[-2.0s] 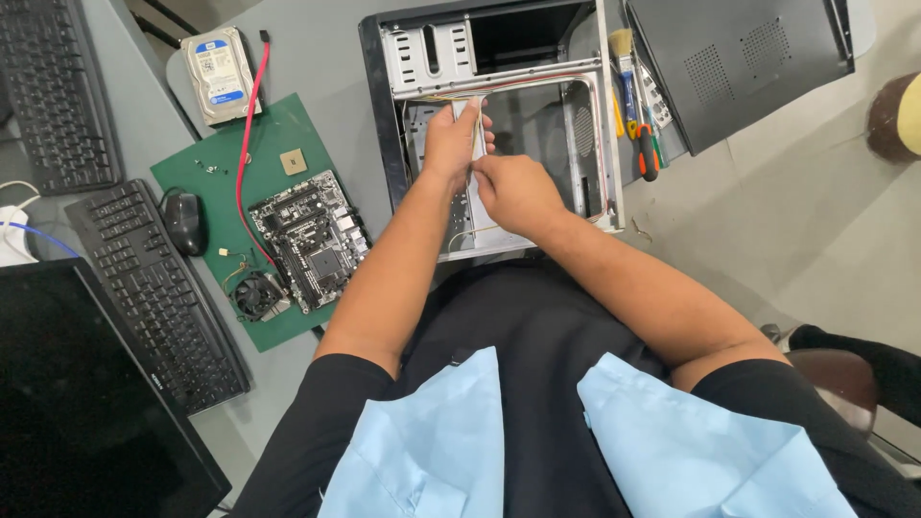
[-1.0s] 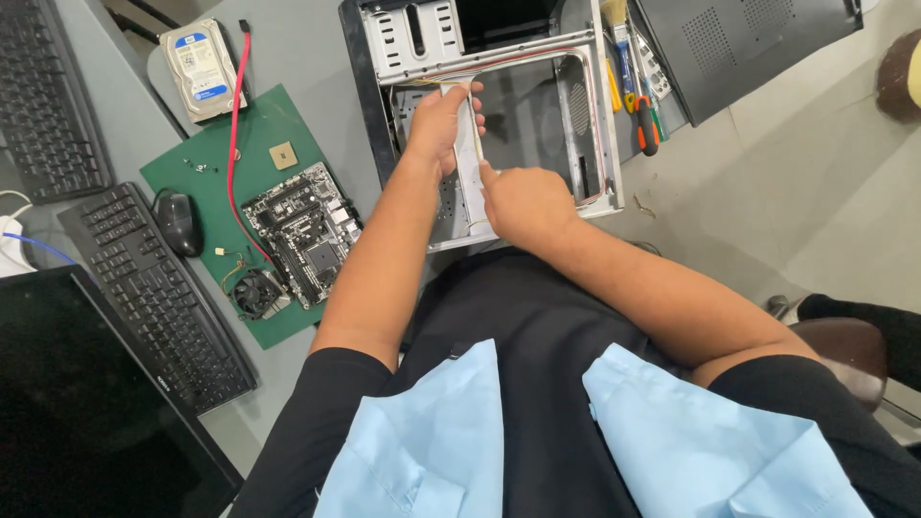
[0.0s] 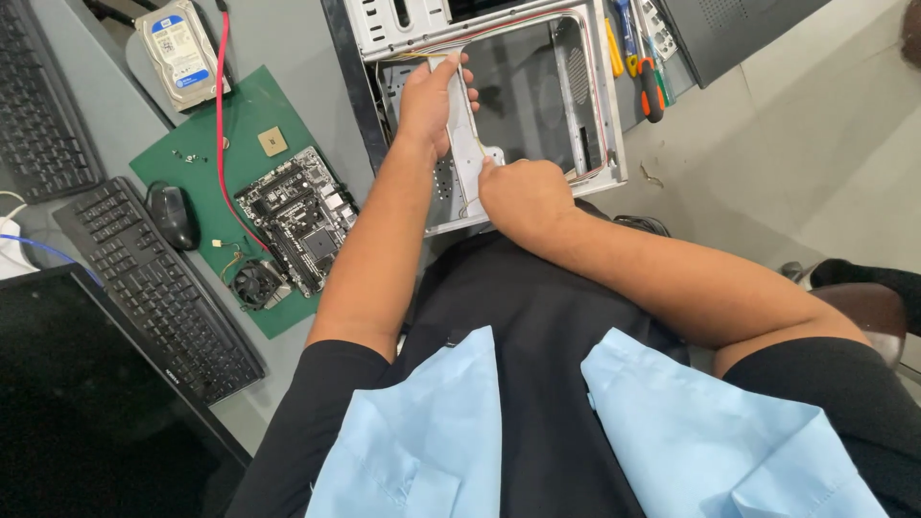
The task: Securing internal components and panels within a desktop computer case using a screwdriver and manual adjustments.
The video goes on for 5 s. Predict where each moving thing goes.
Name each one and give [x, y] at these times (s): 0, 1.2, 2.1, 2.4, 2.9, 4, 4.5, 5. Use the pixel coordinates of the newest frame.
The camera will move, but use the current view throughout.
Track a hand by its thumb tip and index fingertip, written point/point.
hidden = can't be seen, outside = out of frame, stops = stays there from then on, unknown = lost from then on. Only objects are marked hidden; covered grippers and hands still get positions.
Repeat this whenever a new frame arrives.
open desktop computer case: [478, 89] [481, 86] [483, 84] [481, 84] [478, 86] [477, 84] [483, 89] [498, 77]
thin yellow wire: [478, 141] [481, 167] [505, 152] [500, 161] [466, 179] [479, 167] [488, 171] [497, 162]
left hand: [455, 55]/[465, 62] [455, 59]/[467, 60] [476, 127]/[458, 82] [478, 120]/[449, 77] [425, 89]/[397, 72] [444, 94]/[429, 66] [458, 102]/[432, 69] [468, 98]/[447, 58]
right hand: [514, 193]/[489, 163] [538, 157]/[517, 151] [578, 182]/[553, 178] [563, 209]/[539, 208] [533, 221]/[528, 234] [534, 216]/[519, 229] [539, 217]/[518, 228] [541, 207]/[523, 219]

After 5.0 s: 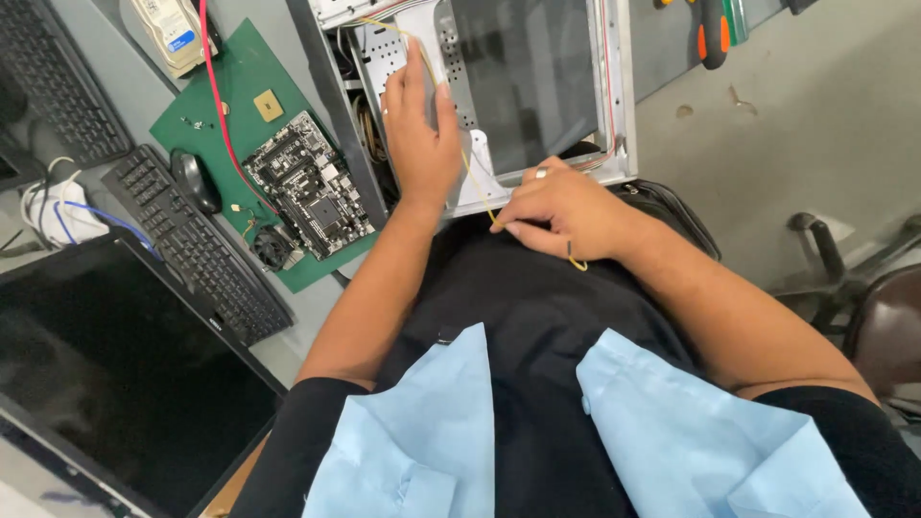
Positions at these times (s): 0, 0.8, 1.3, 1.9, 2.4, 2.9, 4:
open desktop computer case: [468, 65] [483, 45] [470, 56] [463, 45] [455, 40] [447, 69] [459, 64]
thin yellow wire: [469, 170] [479, 140] [467, 165] [463, 156] [453, 124] [446, 124] [460, 113]
left hand: [439, 88]/[410, 40] [456, 77]/[420, 30] [438, 77]/[421, 33] [454, 91]/[429, 31] [441, 95]/[429, 29] [440, 101]/[426, 39] [443, 99]/[430, 24]
right hand: [515, 226]/[496, 236] [535, 218]/[512, 231] [524, 231]/[505, 243] [491, 211]/[500, 210] [455, 179]/[446, 137] [453, 190]/[450, 155] [485, 142]/[493, 144]

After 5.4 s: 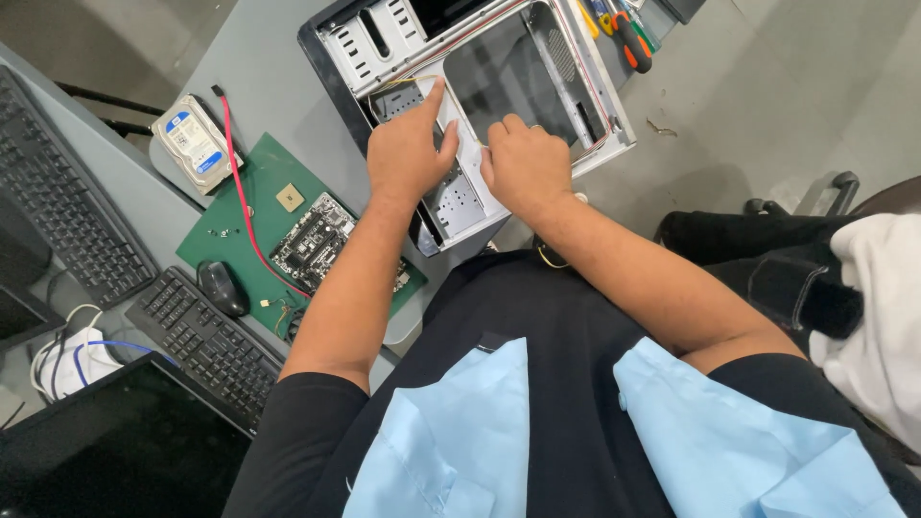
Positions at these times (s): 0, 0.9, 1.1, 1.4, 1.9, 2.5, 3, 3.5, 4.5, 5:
thin yellow wire: [473, 135] [472, 127] [471, 127] [474, 128] [477, 130] [477, 128] [498, 149] [521, 168] [514, 158] [515, 158]
yellow-handled screwdriver: [587, 19] [587, 19] [587, 19] hidden hidden hidden hidden hidden outside outside
left hand: [451, 123]/[441, 81] [454, 117]/[438, 61] [456, 119]/[441, 64] [457, 116]/[443, 63] [461, 121]/[445, 71] [457, 121]/[445, 70] [457, 118]/[444, 68] [441, 84]/[448, 85] [453, 74]/[457, 78] [453, 79]/[457, 76]
right hand: [485, 151]/[504, 150] [488, 151]/[495, 143] [490, 155]/[500, 147] [497, 150]/[503, 146] [504, 158]/[512, 153] [504, 151]/[513, 153] [514, 141]/[522, 145] [637, 75]/[631, 94] [576, 11]/outside outside

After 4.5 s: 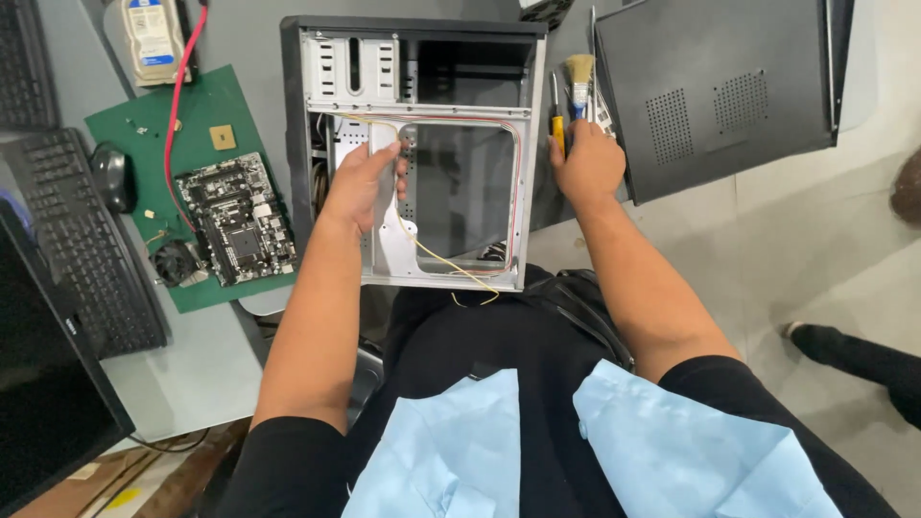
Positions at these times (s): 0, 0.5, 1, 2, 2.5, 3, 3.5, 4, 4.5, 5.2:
open desktop computer case: [417, 151] [417, 150] [425, 152] [401, 159] [401, 158] [401, 160] [401, 160] [395, 156] [398, 158] [412, 159]
thin yellow wire: [414, 242] [411, 244] [409, 249] [382, 248] [382, 244] [385, 245] [387, 242] [378, 241] stops
yellow-handled screwdriver: [557, 121] [566, 108] [414, 143] [358, 140] [345, 140] [338, 140] [338, 138] [343, 130] [353, 134] [449, 125]
left hand: [399, 144]/[405, 146] [392, 150]/[401, 147] [392, 156]/[400, 148] [373, 163]/[373, 172] [373, 164]/[372, 173] [374, 165]/[371, 174] [375, 161]/[365, 174] [366, 160]/[366, 170] [361, 156]/[372, 158] [361, 145]/[380, 150]
right hand: [554, 142]/[572, 137] [570, 126]/[575, 121] [430, 148]/[425, 133] [357, 136]/[381, 133] [343, 136]/[377, 142] [334, 135]/[366, 129] [334, 135]/[364, 118] [343, 119]/[373, 136] [346, 128]/[373, 129] [447, 126]/[463, 126]

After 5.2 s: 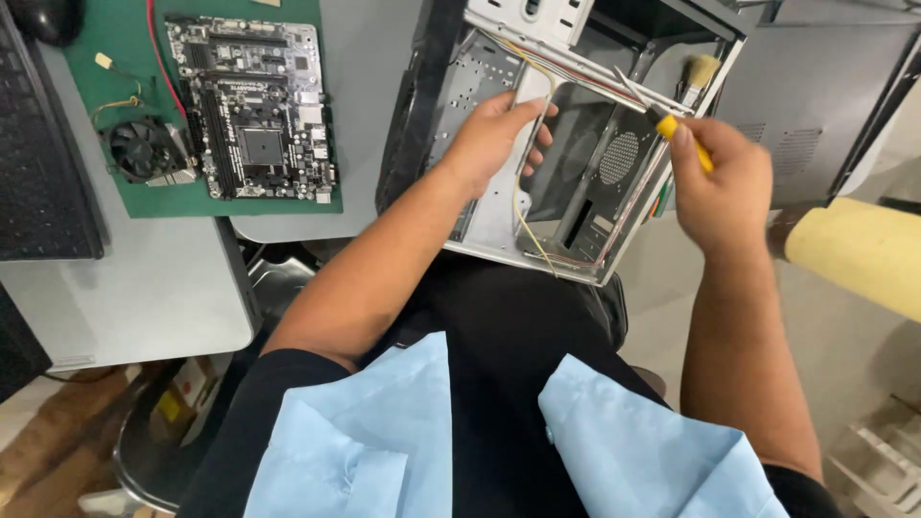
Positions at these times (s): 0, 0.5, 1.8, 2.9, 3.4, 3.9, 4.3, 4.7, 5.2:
open desktop computer case: [547, 122] [584, 130] [563, 157] [602, 137] [564, 176] stops
thin yellow wire: [518, 213] [536, 202] [527, 242] [540, 240] [534, 211] [530, 215] [540, 220] [544, 225] [540, 234]
yellow-handled screwdriver: [665, 124] [695, 197] [695, 172] [702, 153] [697, 189] hidden hidden hidden hidden
left hand: [539, 103]/[551, 114] [565, 93]/[568, 103] [525, 207]/[494, 147] [528, 230]/[537, 219] [518, 218]/[532, 216] [520, 212]/[524, 208] [537, 214]/[525, 207] [542, 225]/[532, 225] [541, 226]/[538, 229]
right hand: [680, 131]/[674, 128] [715, 209]/[693, 205] [701, 197]/[705, 163] [692, 178]/[698, 163] [534, 237]/[536, 209] [523, 242]/[539, 232] [545, 232]/[549, 242] [548, 234]/[553, 243] [525, 256]/[528, 269]

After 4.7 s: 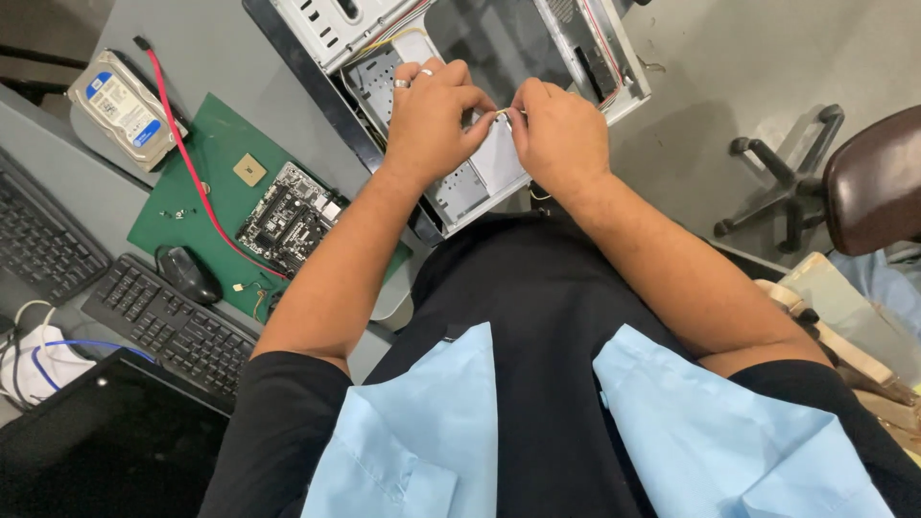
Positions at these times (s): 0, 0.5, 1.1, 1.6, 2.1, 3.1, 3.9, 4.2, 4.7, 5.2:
thin yellow wire: [501, 111] [506, 121] [509, 136] [522, 143] [535, 154] [573, 135] [585, 121] [590, 120] [608, 108] [618, 104]
left hand: [495, 113]/[490, 122] [496, 114]/[497, 119] [497, 122]/[496, 126] [499, 112]/[507, 120] [511, 129]/[516, 125] [545, 155]/[541, 159] [550, 153]/[548, 156] [551, 149]/[548, 159] [577, 128]/[577, 144] [605, 115]/[606, 131]
right hand: [514, 113]/[525, 115] [519, 149]/[528, 155] [532, 170]/[524, 163] [558, 195]/[536, 163] [588, 157]/[589, 159] [603, 124]/[611, 120] [626, 101]/[633, 99] [628, 102]/[641, 99] [634, 95]/[643, 93] [637, 95]/[644, 94]

